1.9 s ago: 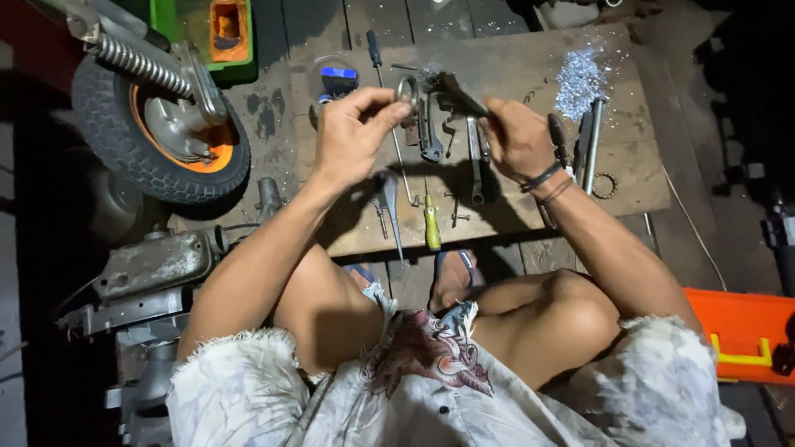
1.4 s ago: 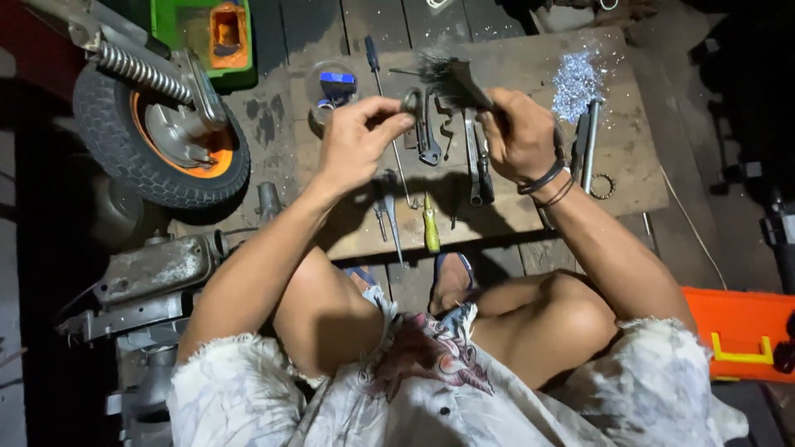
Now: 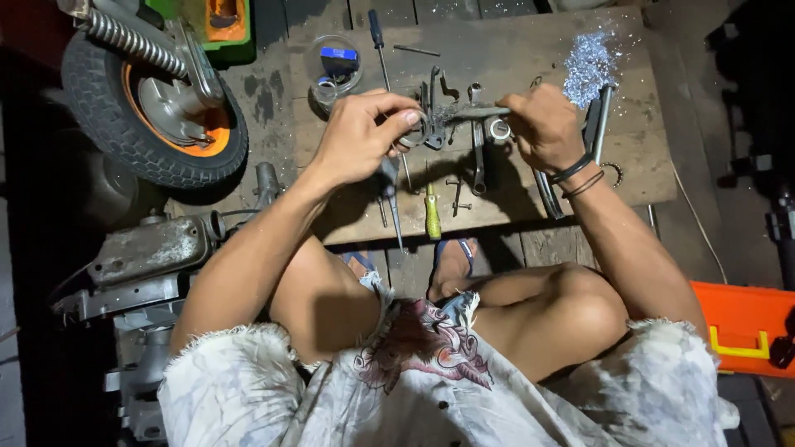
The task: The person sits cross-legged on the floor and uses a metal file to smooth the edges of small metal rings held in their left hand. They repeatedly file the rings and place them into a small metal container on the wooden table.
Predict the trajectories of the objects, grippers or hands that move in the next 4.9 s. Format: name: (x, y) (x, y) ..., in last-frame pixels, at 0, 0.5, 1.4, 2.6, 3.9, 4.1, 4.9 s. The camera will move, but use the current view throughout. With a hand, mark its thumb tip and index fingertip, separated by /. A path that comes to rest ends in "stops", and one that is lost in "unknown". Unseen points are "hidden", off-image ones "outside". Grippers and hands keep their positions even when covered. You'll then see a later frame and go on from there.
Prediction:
wire brush with red handle: (484, 113) (476, 128) (487, 110) (409, 63) (455, 71) (461, 70) (623, 119)
small metal ring: (414, 129) (419, 136) (414, 135) (308, 91) hidden hidden hidden
left hand: (414, 115)/(420, 110) (423, 121)/(427, 116) (414, 123)/(425, 114) (320, 113)/(298, 77) (331, 77)/(329, 64) (311, 68)/(318, 54) (466, 92)/(474, 84)
right hand: (510, 109)/(503, 107) (504, 117)/(487, 121) (516, 108)/(507, 100) (419, 86)/(417, 84) (463, 93)/(458, 90) (466, 90)/(464, 88) (627, 119)/(625, 115)

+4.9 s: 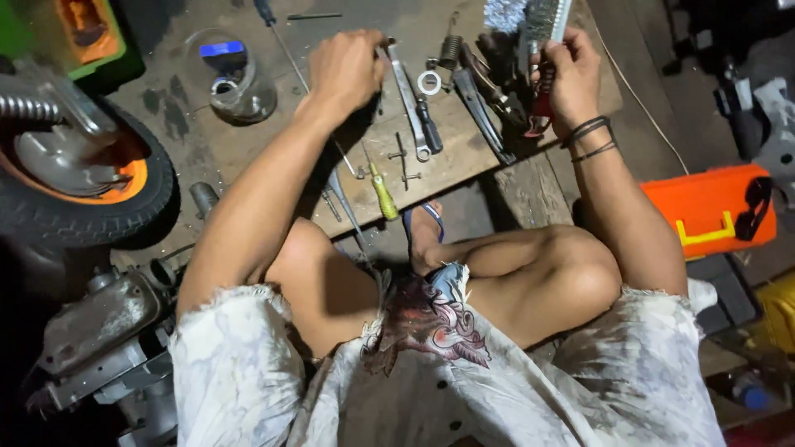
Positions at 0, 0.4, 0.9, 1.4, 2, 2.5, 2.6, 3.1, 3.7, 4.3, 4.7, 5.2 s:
wire brush with red handle: (547, 43) (503, 46) (502, 44) (461, 38) (420, 52) (392, 64) (389, 64) (385, 45) (366, 68) (355, 76) (357, 59) (344, 53)
flat metal ring: (429, 83) (429, 83) (434, 75) (413, 71) (364, 92) (320, 71) (311, 66) (336, 81) (299, 73) (289, 78) (293, 79) (290, 69)
left hand: (375, 57)/(380, 45) (425, 88)/(415, 79) (428, 74)/(428, 68) (401, 79)/(392, 43) (380, 127)/(359, 61) (368, 121)/(341, 55) (337, 98)/(307, 36) (348, 112)/(330, 61) (318, 103)/(286, 46) (310, 107)/(281, 53) (314, 109)/(282, 54) (312, 102)/(274, 41)
right hand: (550, 43)/(548, 39) (508, 70)/(506, 62) (498, 72)/(501, 63) (427, 64)/(454, 32) (416, 73)/(417, 45) (413, 97)/(401, 72) (416, 94)/(412, 82) (414, 77)/(405, 60) (393, 91)/(384, 76) (386, 96)/(374, 72) (388, 86)/(375, 73) (376, 82)/(368, 69)

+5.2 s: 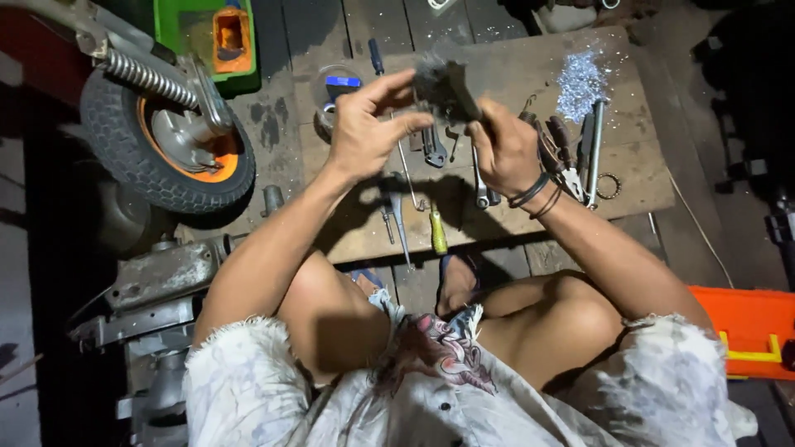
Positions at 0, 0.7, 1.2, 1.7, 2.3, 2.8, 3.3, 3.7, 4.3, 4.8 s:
wire brush with red handle: (457, 94) (454, 103) (462, 76) (463, 95) (521, 79) (517, 95) (499, 97) (498, 94) (479, 102) (483, 98)
flat metal ring: (420, 94) (409, 89) (424, 100) (413, 93) (418, 96) (442, 110) (453, 115) (457, 113) (431, 112) (433, 112)
left hand: (430, 121)/(413, 73) (421, 115)/(408, 66) (431, 125)/(420, 76) (425, 119)/(411, 69) (427, 124)/(421, 60) (451, 140)/(447, 82) (462, 141)/(448, 82) (464, 147)/(456, 83) (443, 142)/(431, 89) (441, 134)/(433, 88)
right hand: (477, 121)/(472, 111) (480, 128)/(474, 119) (489, 106)/(482, 93) (491, 121)/(485, 113) (516, 111)/(517, 103) (487, 123)/(512, 97) (469, 118)/(491, 95) (472, 121)/(485, 89) (499, 125)/(497, 121) (503, 123)/(493, 107)

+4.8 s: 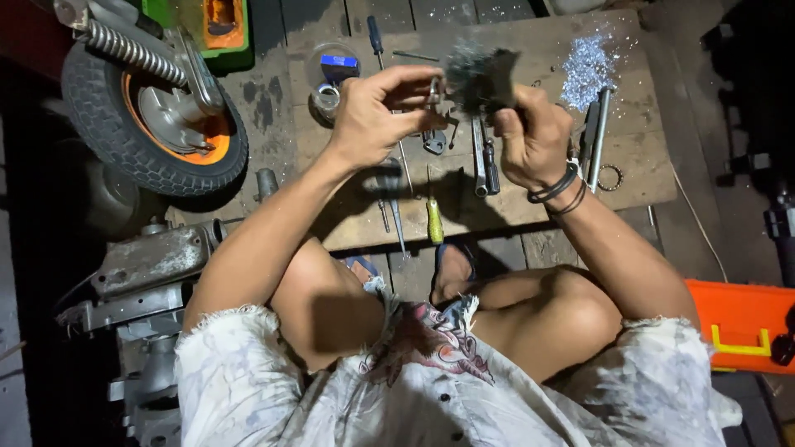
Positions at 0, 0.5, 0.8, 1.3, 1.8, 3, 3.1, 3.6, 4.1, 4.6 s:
wire brush with red handle: (489, 82) (464, 101) (463, 94) (488, 83) (474, 85) (481, 80) (465, 71) (468, 85) (462, 81) (470, 71)
flat metal ring: (436, 96) (418, 80) (422, 82) (416, 82) (438, 95) (427, 94) (426, 91) (423, 78) (432, 78) (401, 78)
left hand: (443, 120)/(437, 69) (428, 108)/(415, 55) (433, 109)/(424, 61) (427, 111)/(413, 58) (448, 126)/(438, 73) (432, 121)/(429, 73) (446, 120)/(435, 66) (434, 110)/(419, 52) (439, 112)/(424, 54) (411, 106)/(401, 57)
right hand: (509, 110)/(499, 93) (484, 121)/(480, 108) (477, 119)/(473, 114) (494, 111)/(490, 102) (485, 114)/(477, 103) (500, 107)/(490, 98) (486, 102)/(477, 89) (485, 111)/(484, 101) (474, 108)/(469, 99) (483, 103)/(479, 98)

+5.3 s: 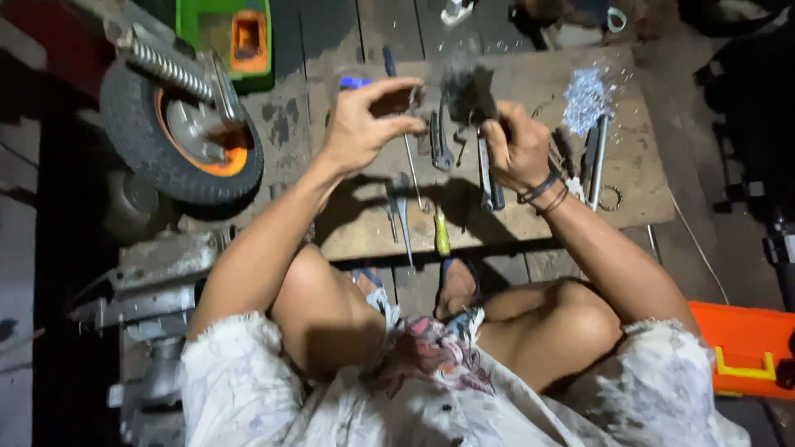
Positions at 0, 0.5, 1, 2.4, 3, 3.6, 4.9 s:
wire brush with red handle: (477, 97) (482, 97) (496, 90) (514, 106) (614, 166) (539, 178) (536, 180)
flat metal ring: (416, 99) (414, 96) (396, 93) hidden (359, 106) hidden hidden
left hand: (425, 126)/(421, 83) (423, 123)/(418, 71) (390, 93)/(401, 80) (381, 75)/(372, 85) (472, 131)/(478, 131) (499, 133)/(505, 123) (505, 124)/(499, 121)
right hand: (492, 123)/(489, 108) (496, 121)/(495, 119) (503, 109)/(501, 116) (516, 111)/(514, 121) (621, 169)/(617, 170) (549, 195)/(550, 184) (551, 194)/(559, 189)

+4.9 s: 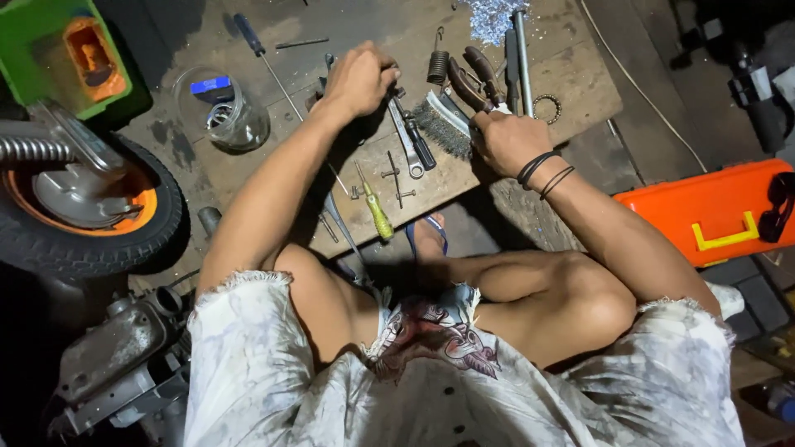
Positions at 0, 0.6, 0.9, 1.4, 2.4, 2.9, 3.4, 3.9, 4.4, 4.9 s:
flat metal lever bracket: (318, 110) (318, 110) (318, 110) (318, 110) (318, 110) (318, 110) (318, 110) (318, 110) (319, 106) (175, 103)
short dark metal pin: (325, 106) (325, 106) (325, 106) (325, 106) (325, 106) (325, 106) (325, 106) (312, 107) (297, 108) hidden
left hand: (400, 76)/(394, 72) (208, 95)/(202, 84) (197, 98)/(176, 85) (198, 77)/(188, 69) (189, 144)/(159, 124) (194, 120)/(182, 106) (281, 115)/(258, 105) (324, 118)/(319, 104) (267, 113)/(287, 90) (178, 123)/(168, 101)
right hand: (479, 137)/(486, 127) (462, 8)/(470, 4) (452, 7)/(462, 7) outside (181, 130)/(187, 109) (271, 41)/(282, 44) (351, 105)/(359, 90) (331, 129)/(356, 116) (345, 60)/(355, 61) (222, 63)/(231, 61)

